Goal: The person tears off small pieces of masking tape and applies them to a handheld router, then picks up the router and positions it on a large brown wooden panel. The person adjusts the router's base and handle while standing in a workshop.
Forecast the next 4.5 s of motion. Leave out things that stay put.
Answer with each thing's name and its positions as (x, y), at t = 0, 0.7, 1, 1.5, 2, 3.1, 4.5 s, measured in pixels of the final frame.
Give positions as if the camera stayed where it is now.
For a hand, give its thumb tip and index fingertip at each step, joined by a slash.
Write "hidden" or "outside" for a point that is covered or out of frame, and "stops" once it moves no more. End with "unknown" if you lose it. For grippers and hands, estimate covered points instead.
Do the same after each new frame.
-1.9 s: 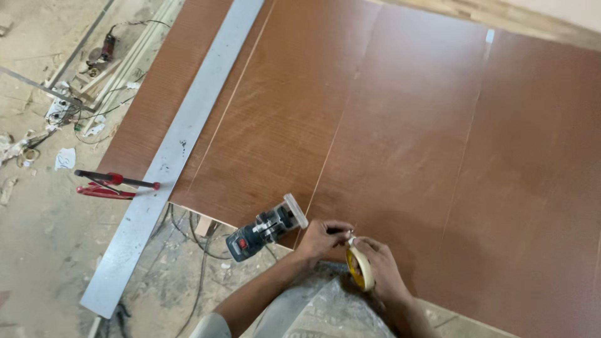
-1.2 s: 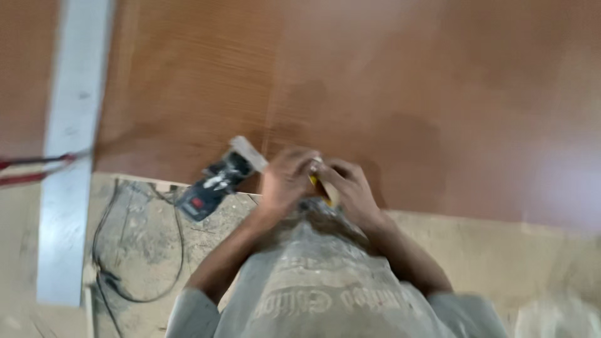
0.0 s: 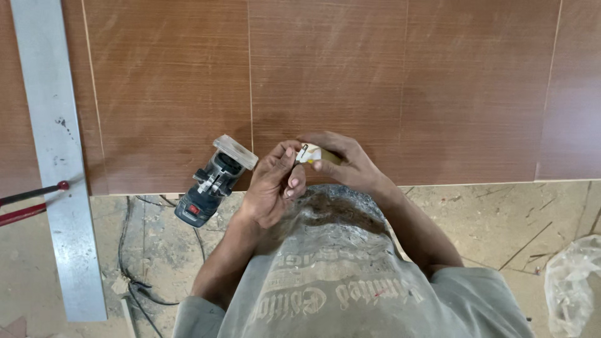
masking tape roll with yellow core: (325, 156) (287, 164) (290, 163) (285, 170) (277, 171) (292, 182) (298, 180)
small metal router bit: (302, 153) (277, 172) (240, 168) (261, 181) hidden (285, 171) (296, 175)
left hand: (285, 150)/(302, 149) (266, 176)/(275, 172) (233, 178)/(239, 167) (269, 178)/(269, 172) (261, 180)/(259, 177) (281, 176)/(283, 171) (293, 180)/(296, 172)
right hand: (314, 164)/(305, 145) (292, 183)/(287, 180) (291, 180)/(289, 176) (280, 183)/(281, 177) (273, 181)/(274, 175) (292, 173)/(290, 172) (299, 177)/(298, 175)

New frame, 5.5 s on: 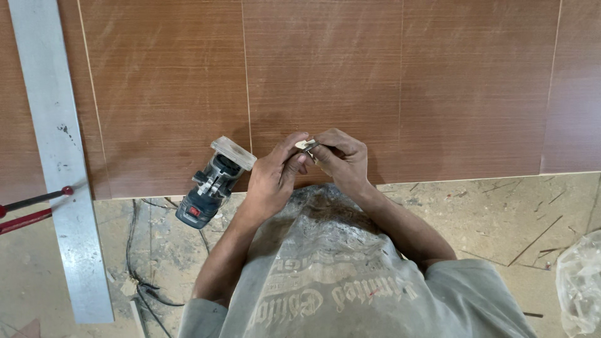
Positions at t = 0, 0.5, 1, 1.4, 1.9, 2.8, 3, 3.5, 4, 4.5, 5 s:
masking tape roll with yellow core: hidden hidden hidden (295, 218) (300, 221) (306, 225) (307, 225) (294, 238) (296, 243) (299, 237) (302, 231)
small metal router bit: (308, 146) (293, 169) (296, 170) (291, 186) (291, 197) (292, 202) (293, 206) (284, 215) (285, 214) (288, 210) (289, 206)
left hand: (304, 160)/(304, 135) (288, 183)/(290, 165) (286, 179)/(291, 167) (281, 194)/(285, 187) (285, 209)/(284, 197) (289, 210)/(289, 201) (288, 218)/(286, 210) (276, 230)/(279, 223) (282, 225)/(280, 221) (284, 218)/(289, 208) (284, 218)/(282, 207)
right hand: (315, 150)/(311, 145) (301, 174)/(296, 169) (302, 175)/(298, 171) (299, 189)/(292, 185) (294, 201)/(289, 199) (296, 203)/(294, 197) (297, 209)/(295, 205) (290, 217)/(287, 214) (289, 216)/(286, 214) (293, 214)/(291, 206) (295, 207)/(293, 200)

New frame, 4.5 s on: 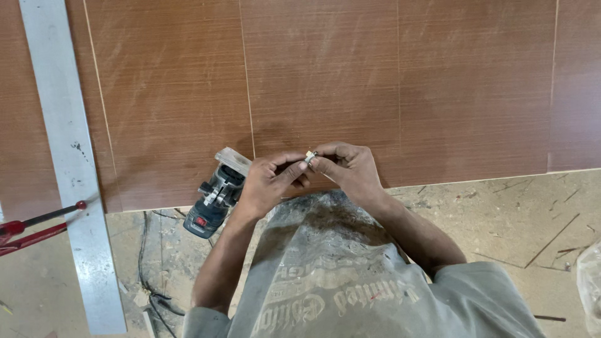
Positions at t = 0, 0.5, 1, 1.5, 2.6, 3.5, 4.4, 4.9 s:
masking tape roll with yellow core: (322, 187) (327, 177) (314, 176) (311, 193) (474, 18) outside outside outside
small metal router bit: (309, 158) (313, 147) (311, 143) (304, 154) outside outside hidden hidden
left hand: (305, 165)/(311, 156) (308, 157)/(306, 144) (304, 153)/(301, 142) (297, 165)/(298, 156) outside outside outside outside
right hand: (316, 161)/(313, 154) (319, 152)/(316, 146) (318, 151)/(313, 143) (308, 159)/(304, 157) outside outside outside outside

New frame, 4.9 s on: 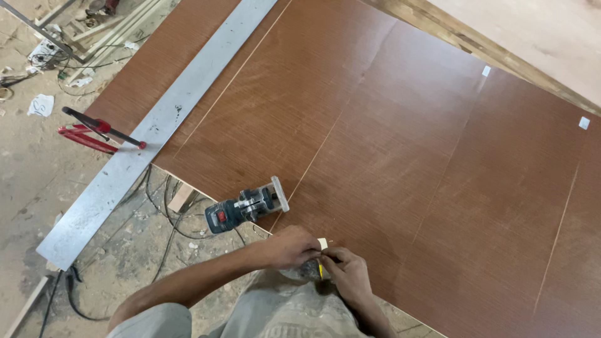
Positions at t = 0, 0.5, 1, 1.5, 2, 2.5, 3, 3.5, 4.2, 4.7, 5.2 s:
masking tape roll with yellow core: (323, 260) (311, 250) (307, 227) (300, 235) (305, 230) (305, 240) (309, 231) (308, 237) (312, 238) (306, 231) (308, 211)
left hand: (318, 257)/(318, 254) (303, 246)/(302, 242) (296, 236)/(299, 231) (293, 231)/(293, 227) (297, 235)/(297, 230) (297, 230)/(299, 223) (300, 224)/(298, 222) (302, 225)/(299, 221) (307, 222)/(306, 220) (306, 213)/(314, 210) (304, 208)/(306, 200)
right hand: (324, 257)/(324, 254) (311, 249)/(312, 244) (303, 238)/(307, 233) (303, 231)/(304, 223) (308, 237)/(309, 229) (311, 234)/(313, 228) (309, 224)/(310, 222) (310, 226)/(313, 220) (315, 226)/(317, 219) (315, 213)/(314, 211) (313, 213)/(313, 208)

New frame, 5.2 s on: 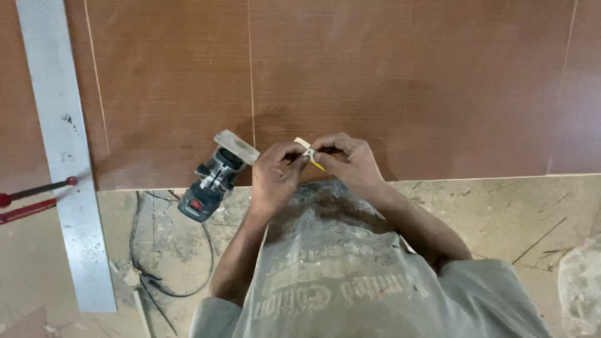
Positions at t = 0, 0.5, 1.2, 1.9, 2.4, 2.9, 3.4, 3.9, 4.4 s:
masking tape roll with yellow core: (312, 156) (309, 132) (303, 87) (291, 78) (283, 69) (299, 86) (311, 99) (310, 137) (350, 61)
small metal router bit: (309, 153) (294, 118) (266, 76) (266, 63) (258, 54) (255, 61) (253, 68) (251, 73) (253, 84)
left hand: (306, 157)/(303, 149) (290, 124)/(292, 115) (260, 87)/(266, 78) (252, 78)/(268, 50) (254, 63)/(259, 48) (245, 76)/(249, 68) (274, 122)/(280, 118) (254, 73)/(254, 65) (263, 83)/(265, 77)
right hand: (318, 157)/(315, 150) (301, 125)/(302, 117) (272, 81)/(276, 68) (270, 71)/(269, 62) (263, 61)/(266, 49) (258, 83)/(253, 65) (283, 124)/(285, 118) (310, 120)/(306, 118) (293, 65)/(286, 51)

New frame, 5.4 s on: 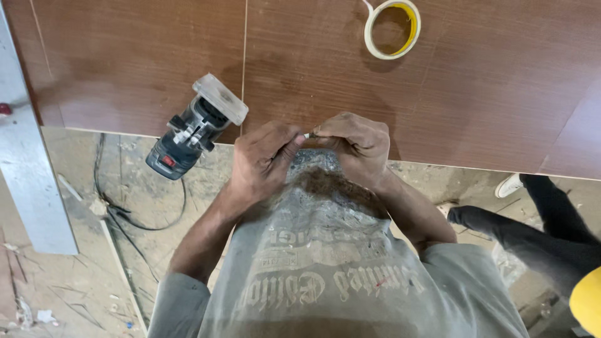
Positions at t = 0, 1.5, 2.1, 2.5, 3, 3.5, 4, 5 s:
handheld trim router with clear base: (195, 129) (171, 160) (173, 223) outside (275, 144) (258, 143) (249, 148) (240, 137)
small metal router bit: (308, 135) (286, 145) (318, 141) (326, 125) (329, 156) (278, 142) (266, 142) hidden
left hand: (301, 140)/(299, 130) (218, 144)/(171, 100) (215, 226)/(125, 161) outside (299, 156)/(251, 110) (295, 156)/(244, 118) (293, 161)/(238, 123) (288, 161)/(239, 113)
right hand: (324, 135)/(321, 132) (299, 136)/(289, 135) (331, 130)/(328, 125) (339, 112)/(337, 108) (333, 158)/(340, 144) (279, 142)/(282, 132) (269, 153)/(265, 142) (284, 143)/(270, 134)

